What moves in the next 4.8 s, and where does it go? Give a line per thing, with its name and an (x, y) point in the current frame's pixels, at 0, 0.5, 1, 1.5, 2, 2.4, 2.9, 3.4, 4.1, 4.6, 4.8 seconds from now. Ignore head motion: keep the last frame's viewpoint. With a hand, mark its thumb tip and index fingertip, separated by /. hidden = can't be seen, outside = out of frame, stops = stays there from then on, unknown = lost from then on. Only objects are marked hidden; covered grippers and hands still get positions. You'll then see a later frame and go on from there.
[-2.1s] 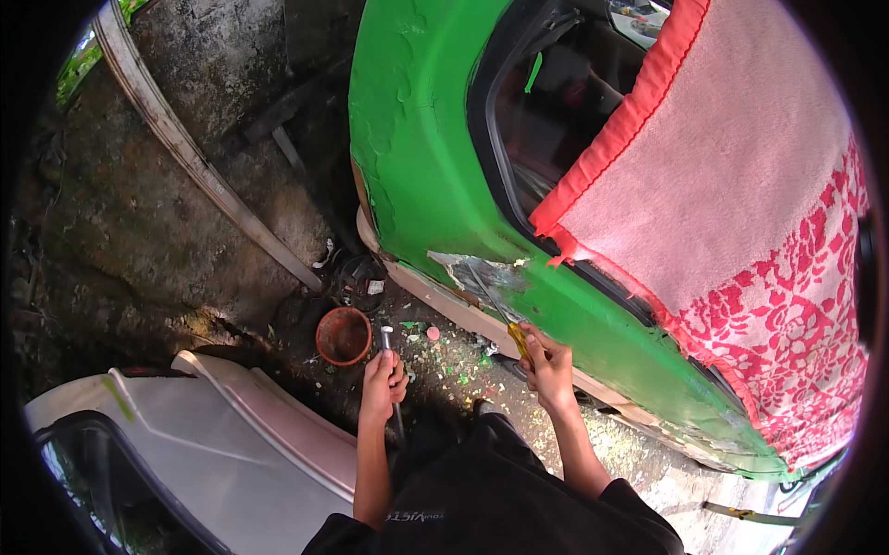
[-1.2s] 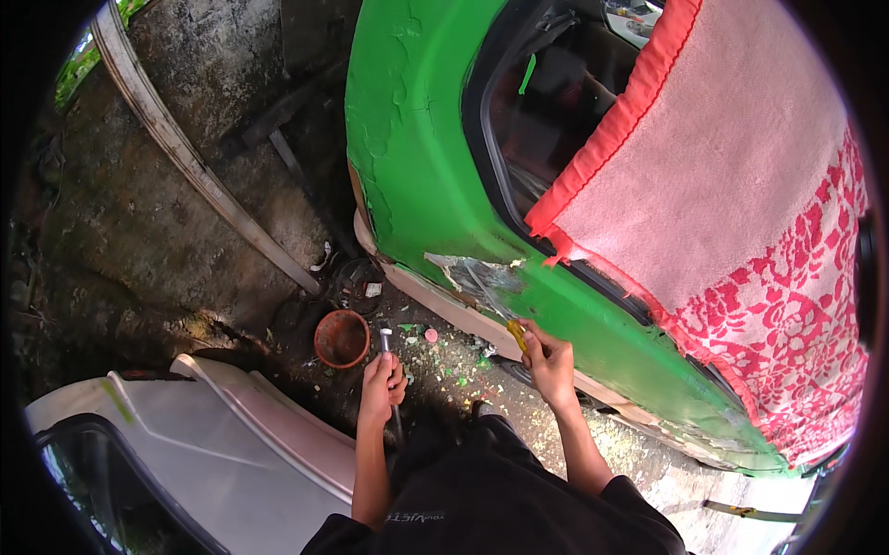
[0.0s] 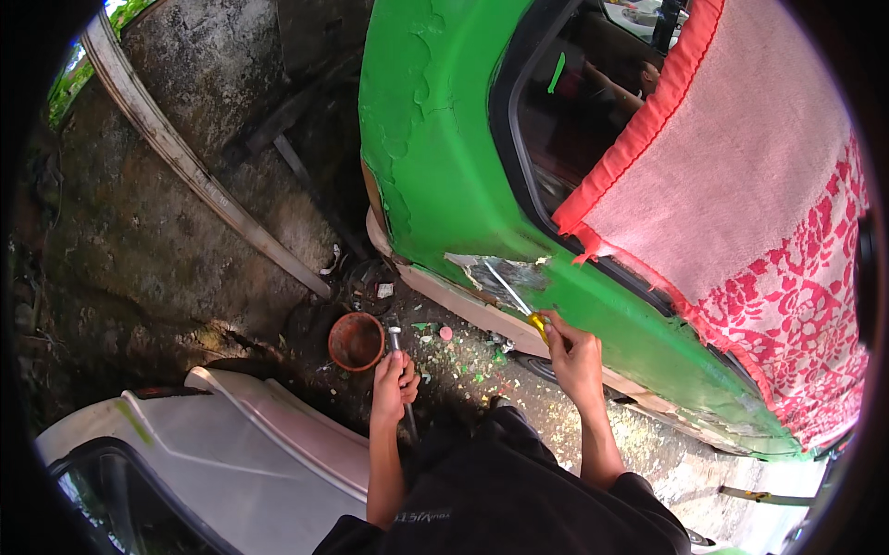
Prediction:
yellow-handled screwdriver: (526, 311) (513, 318) (515, 313) (507, 322) (501, 316) (501, 316) (505, 314) (501, 318) (510, 307) (514, 309) (512, 319)
metal hammer: (399, 364) (408, 359) (405, 362) (408, 366) (412, 369) (408, 370) (408, 371) (405, 372) (400, 380) stops
right hand: (553, 327)/(546, 313) (533, 328)/(527, 316) (536, 326)/(528, 318) (528, 340)/(519, 331) (521, 331)/(510, 324) (523, 335)/(514, 327) (525, 328)/(514, 320) (520, 334)/(512, 326) (531, 320)/(526, 309) (531, 329)/(530, 312) (528, 339)/(527, 322)

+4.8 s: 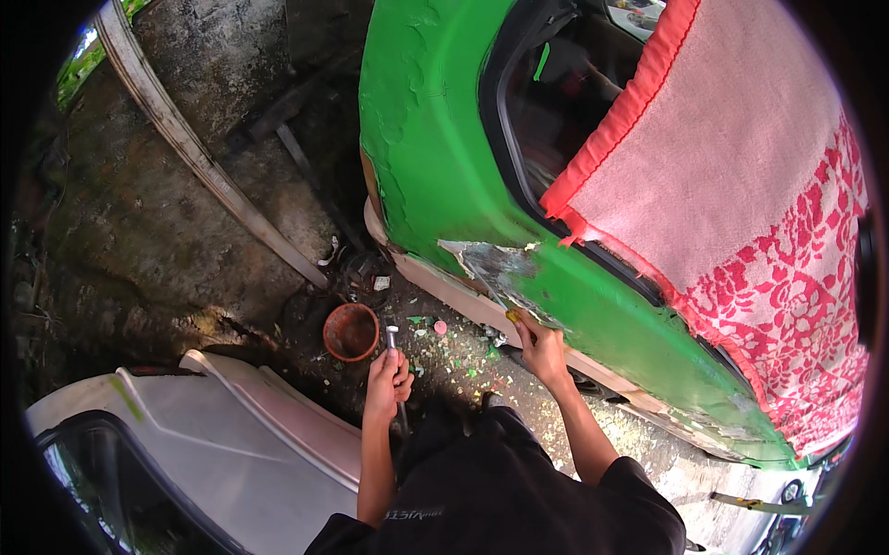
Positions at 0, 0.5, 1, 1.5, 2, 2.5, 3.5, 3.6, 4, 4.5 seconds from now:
yellow-handled screwdriver: (504, 305) (499, 300) (503, 306) (494, 306) (510, 312) (490, 310) (511, 312) (504, 303) (500, 298) (550, 326)
metal hammer: (394, 362) (400, 370) (418, 382) (417, 380) (416, 379) (416, 378) (416, 381) (414, 381) (417, 381) hidden
left hand: (393, 346)/(399, 365) (396, 357)/(405, 374) (413, 369)/(424, 385) unknown
right hand: (520, 326)/(519, 308) (516, 317)/(516, 305) (521, 329)/(513, 325) (513, 323)/(502, 330) (528, 327)/(522, 317) (506, 322)/(500, 313) (534, 331)/(512, 330) (523, 321)/(506, 320) (520, 319)/(507, 307) (572, 346)/(553, 333)

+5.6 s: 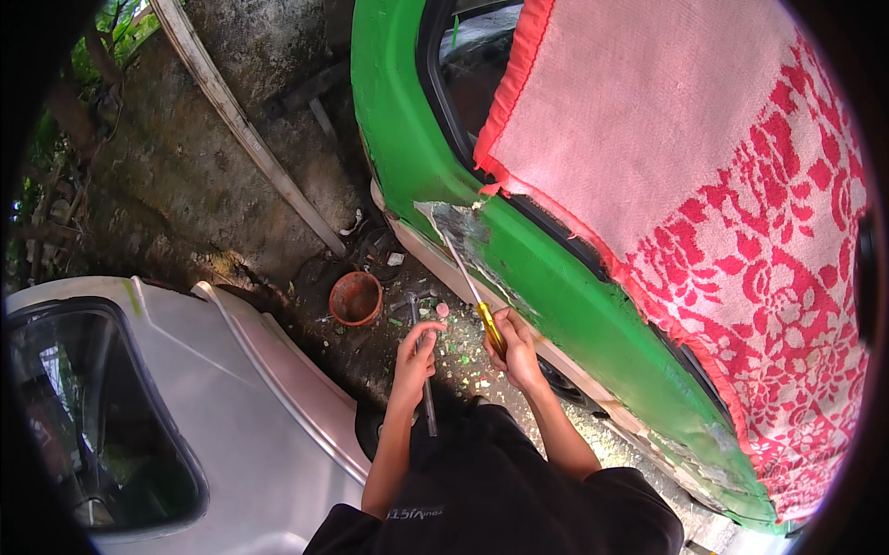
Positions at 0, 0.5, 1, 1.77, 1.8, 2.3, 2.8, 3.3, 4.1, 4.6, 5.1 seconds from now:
yellow-handled screwdriver: (471, 289) (437, 333) (422, 325) (406, 302) (400, 300) (399, 328) (418, 319) (433, 341) (513, 287) stops
metal hammer: (420, 352) (424, 345) (425, 320) (432, 291) (437, 290) (486, 311) (503, 354) (528, 365) (591, 371) (588, 372) (572, 380)
left hand: (436, 334)/(441, 329) (432, 325)/(447, 335) (422, 314)/(421, 329) (396, 293)/(401, 308) (391, 290)/(397, 305) (393, 325)/(399, 308) (392, 330)/(428, 308) (454, 337)/(453, 339) (539, 293)/(526, 298) (541, 282)/(524, 289) (538, 279)/(522, 294)
right hand: (501, 314)/(491, 320) (490, 338)/(479, 341) (464, 344)/(438, 357) (442, 341)/(447, 325) (444, 339)/(450, 326) (475, 308)/(473, 312) (497, 337)/(490, 349) (520, 351)/(512, 362) (597, 361)/(581, 363) (594, 367)/(578, 365) (568, 381)/(560, 370)

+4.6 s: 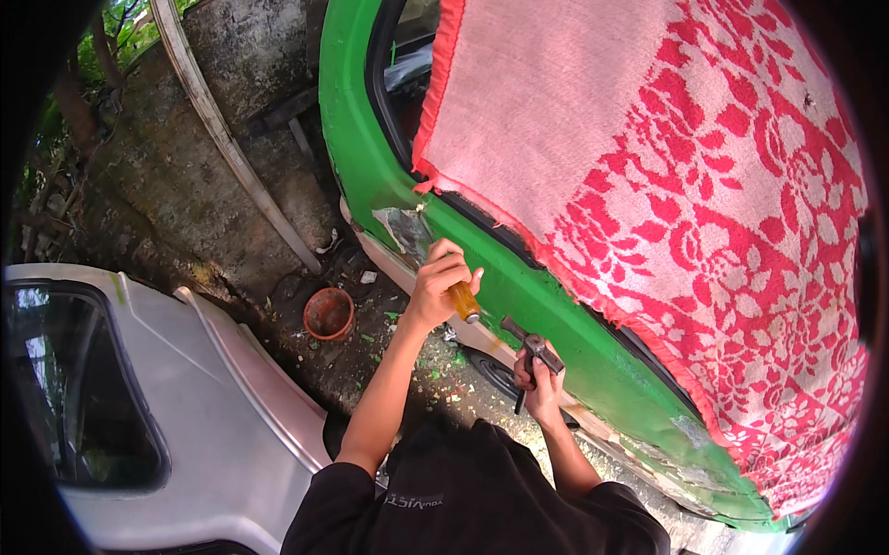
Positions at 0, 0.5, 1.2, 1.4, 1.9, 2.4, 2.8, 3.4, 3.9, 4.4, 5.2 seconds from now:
yellow-handled screwdriver: (450, 275) (450, 277) (456, 271) (463, 266) (468, 256) (465, 253) (473, 253) stops
metal hammer: (531, 361) (516, 370) (520, 372) (536, 377) (527, 345) (570, 366) (574, 365) (589, 360) (565, 333) (575, 348) (574, 340)
left hand: (479, 274)/(462, 281) (475, 271)/(459, 284) (482, 266)/(463, 274) (489, 263)/(470, 268) (491, 259)/(473, 260) (487, 251)/(469, 253) (494, 253)/(479, 254) stops
right hand: (536, 355)/(521, 355) (510, 369)/(504, 361) (514, 375)/(509, 361) (526, 377)/(527, 357) (517, 348)/(524, 337) (565, 381)/(560, 356) (575, 375)/(562, 355) (593, 374)/(579, 353) (565, 335)/(557, 327) (575, 355)/(566, 338) (577, 338)/(564, 333)

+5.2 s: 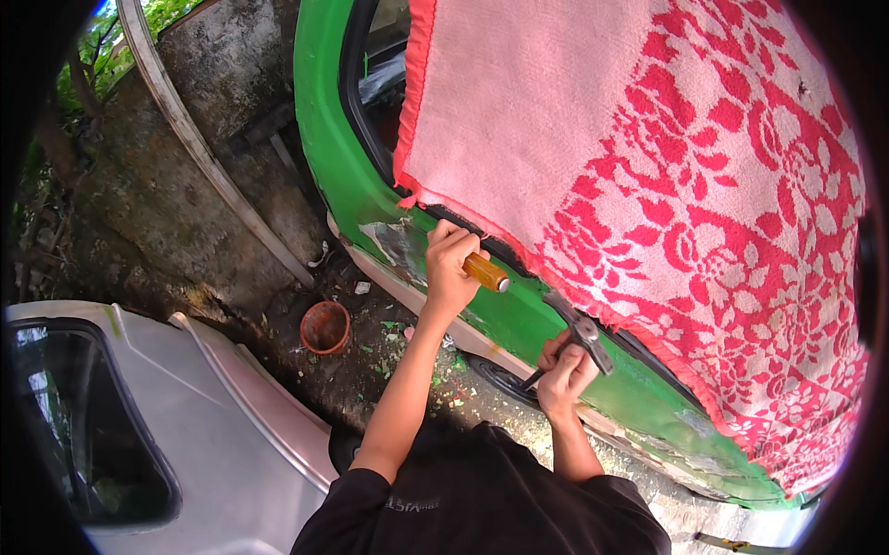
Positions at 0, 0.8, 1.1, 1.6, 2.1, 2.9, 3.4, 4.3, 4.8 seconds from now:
yellow-handled screwdriver: (464, 258) (462, 254) (438, 270) (461, 280) (464, 278) (424, 294) (429, 292) (438, 290) (437, 271)
metal hammer: (571, 345) (539, 324) (572, 341) (559, 347) (557, 351) (517, 374) (489, 389) (502, 395) (497, 355)
left hand: (485, 257)/(469, 261) (480, 248)/(464, 253) (463, 261)/(450, 270) (487, 286)/(496, 267) (490, 282)/(480, 278) (455, 287)/(436, 301) (461, 292)/(442, 297) (468, 290)/(445, 294) (468, 277)/(438, 274)
right hand: (573, 345)/(560, 339) (531, 322)/(530, 322) (579, 344)/(559, 335) (563, 344)/(550, 337) (564, 348)/(546, 346) (513, 374)/(505, 369) (481, 389)/(479, 372) (490, 394)/(489, 387) (489, 357)/(494, 352)

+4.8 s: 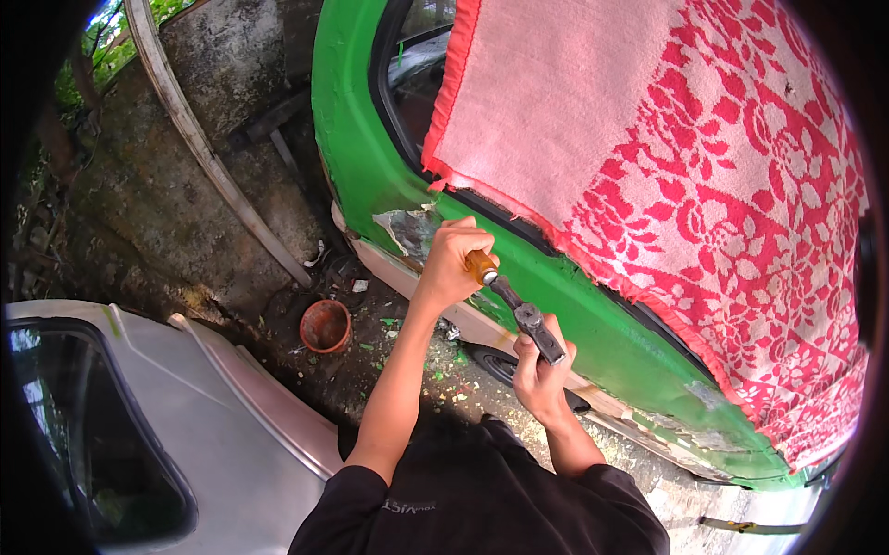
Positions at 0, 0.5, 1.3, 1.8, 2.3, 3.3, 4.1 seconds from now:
yellow-handled screwdriver: (467, 254) (490, 246) (484, 232) stops
metal hammer: (531, 330) (581, 325) (612, 308) (612, 305) (590, 287) (605, 303) (628, 307)
left hand: (496, 259)/(469, 256) (505, 254)/(490, 247) (498, 241)/(484, 235) (506, 243)/(501, 235) (506, 239)/(498, 233) (507, 237)/(494, 234) (508, 233)/(491, 232)
right hand: (524, 332)/(526, 329) (566, 319)/(562, 319) (612, 306)/(590, 304) (618, 305)/(597, 304) (596, 290)/(581, 296) (603, 299)/(583, 300) (633, 307)/(604, 305)

